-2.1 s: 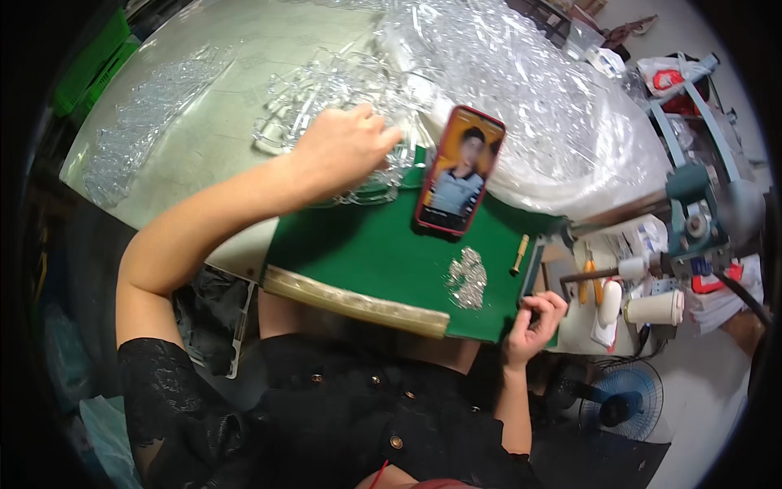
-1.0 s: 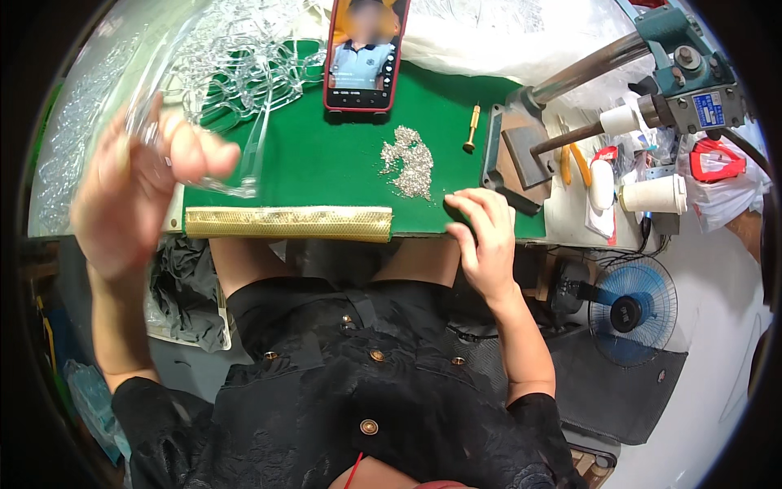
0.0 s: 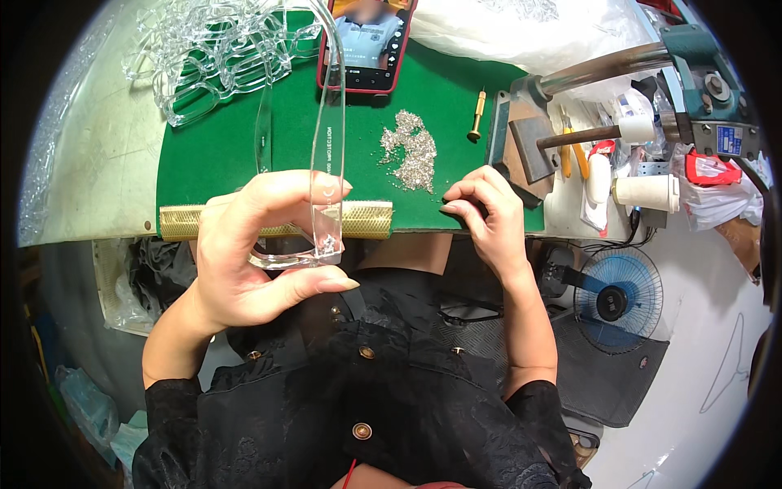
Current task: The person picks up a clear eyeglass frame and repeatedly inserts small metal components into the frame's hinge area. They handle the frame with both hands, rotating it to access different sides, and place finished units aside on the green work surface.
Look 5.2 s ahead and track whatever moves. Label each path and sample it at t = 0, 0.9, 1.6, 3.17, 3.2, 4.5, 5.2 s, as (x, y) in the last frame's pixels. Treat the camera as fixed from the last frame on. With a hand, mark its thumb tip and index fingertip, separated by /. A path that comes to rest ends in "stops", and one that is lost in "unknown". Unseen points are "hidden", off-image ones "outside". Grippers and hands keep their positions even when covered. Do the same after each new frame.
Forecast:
clear eyeglass frame: (305, 226) (321, 231) (467, 245) (471, 246) (474, 242) (613, 133) (353, 206)
left hand: (342, 297)/(326, 184) (357, 307)/(346, 180) (472, 282)/(502, 183) (476, 282)/(505, 176) (478, 280)/(507, 173) (602, 152)/(600, 150) (271, 193)/(321, 115)
right hand: (453, 202)/(455, 194) (447, 198)/(454, 198) (484, 262)/(507, 239) (506, 272)/(524, 230) (516, 271)/(530, 223) unknown

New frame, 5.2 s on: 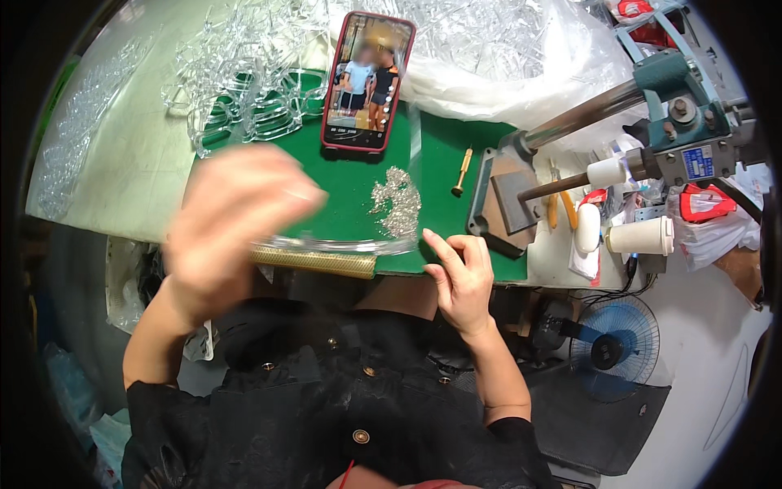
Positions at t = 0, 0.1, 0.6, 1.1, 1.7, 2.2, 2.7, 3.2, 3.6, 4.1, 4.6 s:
clear eyeglass frame: (330, 242) (220, 259) (210, 250) (250, 245) (287, 254) (292, 254) (299, 256) (299, 257) (296, 258) (431, 274) (437, 285)
left hand: (273, 227)/(306, 173) (161, 197)/(113, 142) (240, 276)/(224, 190) (253, 297)/(251, 180) (290, 303)/(278, 173) (296, 301)/(291, 177) (304, 309)/(298, 179) (308, 306)/(304, 182) (302, 308)/(299, 178) (445, 322)/(454, 223) (448, 330)/(461, 229)
right hand: (427, 265)/(429, 234) (433, 259)/(430, 237) (427, 253)/(431, 244) (423, 270)/(422, 246) (437, 245)/(437, 238) (450, 246)/(441, 229) (433, 249)/(436, 242) (429, 249)/(435, 244) (427, 244)/(433, 242) (463, 279)/(474, 275) (439, 295)/(460, 276)

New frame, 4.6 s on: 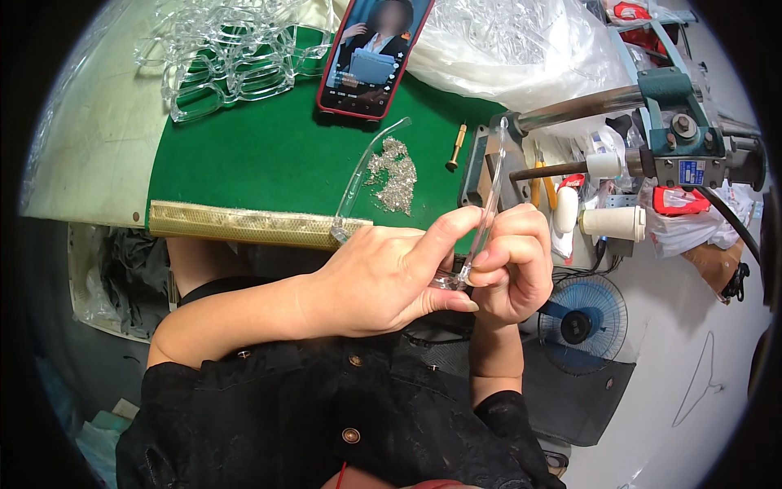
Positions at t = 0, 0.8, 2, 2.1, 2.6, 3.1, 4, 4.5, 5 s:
clear eyeglass frame: (450, 263) (448, 260) (406, 218) (407, 221) (440, 246) (444, 254) (571, 191) (586, 177) (591, 174)
press lever with red knob: (733, 218) (733, 218) (733, 218) (733, 218) (733, 218) (733, 218) (733, 218) (733, 218) (729, 259)
left hand: (456, 308)/(474, 206) (456, 304)/(470, 202) (429, 277)/(416, 149) (439, 279)/(423, 152) (460, 302)/(457, 188) (464, 302)/(465, 197) (538, 206)/(530, 196) (565, 190)/(553, 179) (567, 197)/(552, 186)
right hand: (459, 274)/(476, 254) (456, 260)/(476, 251) (423, 223)/(434, 220) (423, 222)/(434, 219) (487, 231)/(491, 237) (453, 258)/(479, 247) (590, 193)/(580, 186) (665, 207)/(676, 194) (713, 276)/(728, 261)

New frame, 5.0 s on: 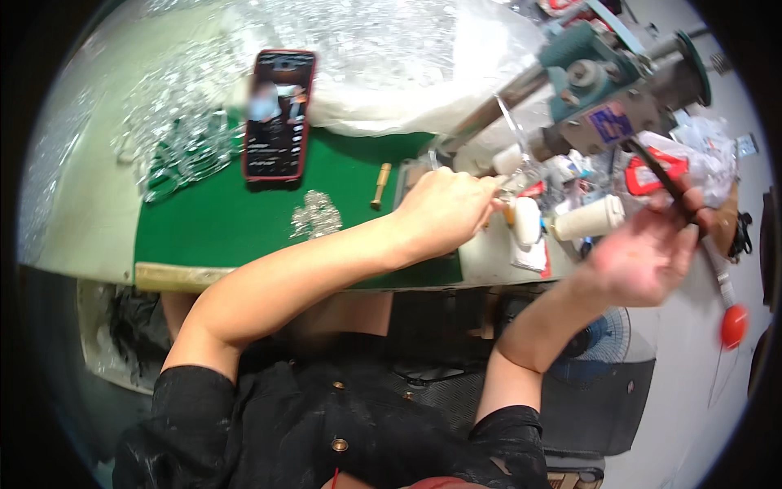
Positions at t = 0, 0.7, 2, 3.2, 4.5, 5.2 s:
clear eyeglass frame: (513, 180) (84, 220) (93, 219) stops
clear eyeglass frame: hidden hidden (207, 267) (245, 277) (251, 277) (343, 289)
press lever with red knob: (684, 208) (673, 153) stops
left hand: (496, 210)/(480, 204) (94, 229)/(102, 244) (209, 304)/(201, 193) (269, 316)/(254, 227) (268, 360)/(265, 220) (363, 327)/(369, 239)
right hand: (689, 241)/(704, 215) (434, 251)/(440, 245) (366, 266)/(363, 259) (365, 275)/(366, 268) (372, 270)/(375, 268) (351, 297)/(370, 281)

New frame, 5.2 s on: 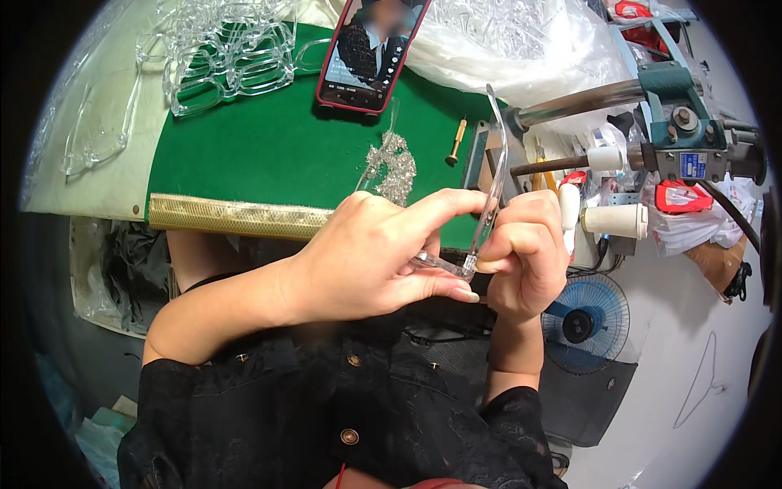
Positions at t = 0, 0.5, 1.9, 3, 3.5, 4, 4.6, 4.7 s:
clear eyeglass frame: (448, 248) (452, 246) (460, 245) (535, 191) (585, 174) (589, 158) (538, 164) (509, 163)
press lever with red knob: (734, 210) (734, 210) (734, 210) (734, 210) (734, 210) (749, 232) (725, 202) (725, 202)
left hand: (455, 291)/(485, 198) (456, 288)/(483, 200) (465, 309)/(492, 216) (523, 217)/(538, 174) (565, 181)/(569, 176) (570, 182)/(572, 175) (502, 221)/(554, 164) (459, 216)/(527, 154)
right hand: (465, 259)/(486, 244) (469, 263)/(486, 241) (471, 269)/(477, 242) (565, 207)/(562, 171) (608, 173)/(595, 178) (746, 283)/(751, 236) (557, 208)/(562, 193) (510, 210)/(512, 196)

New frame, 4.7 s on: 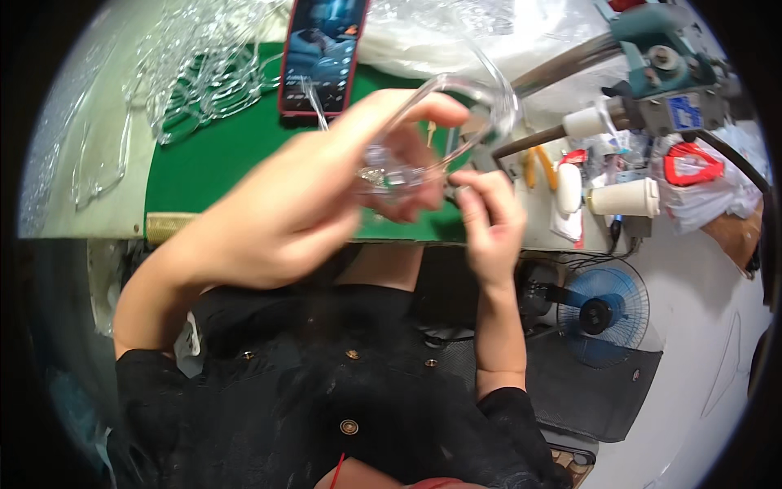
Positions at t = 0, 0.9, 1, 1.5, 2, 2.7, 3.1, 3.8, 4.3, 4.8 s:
clear eyeglass frame: (428, 137) (192, 220) (214, 217) (231, 219) (236, 222) (240, 225) (240, 230) (394, 237) stops
left hand: (383, 205)/(448, 123) (180, 245)/(208, 139) (194, 246)/(217, 138) (229, 247)/(239, 141) (234, 248)/(244, 145) (239, 251)/(250, 152) (240, 262)/(249, 155) (419, 290)/(414, 190) stops
right hand: (480, 191)/(478, 175) (401, 218)/(402, 208) (398, 216)/(401, 208) (393, 204)/(404, 200) (400, 215)/(403, 208) (400, 217)/(400, 210) (392, 217)/(398, 211) (402, 233)/(418, 222) (396, 230)/(416, 215) (400, 227)/(423, 215)

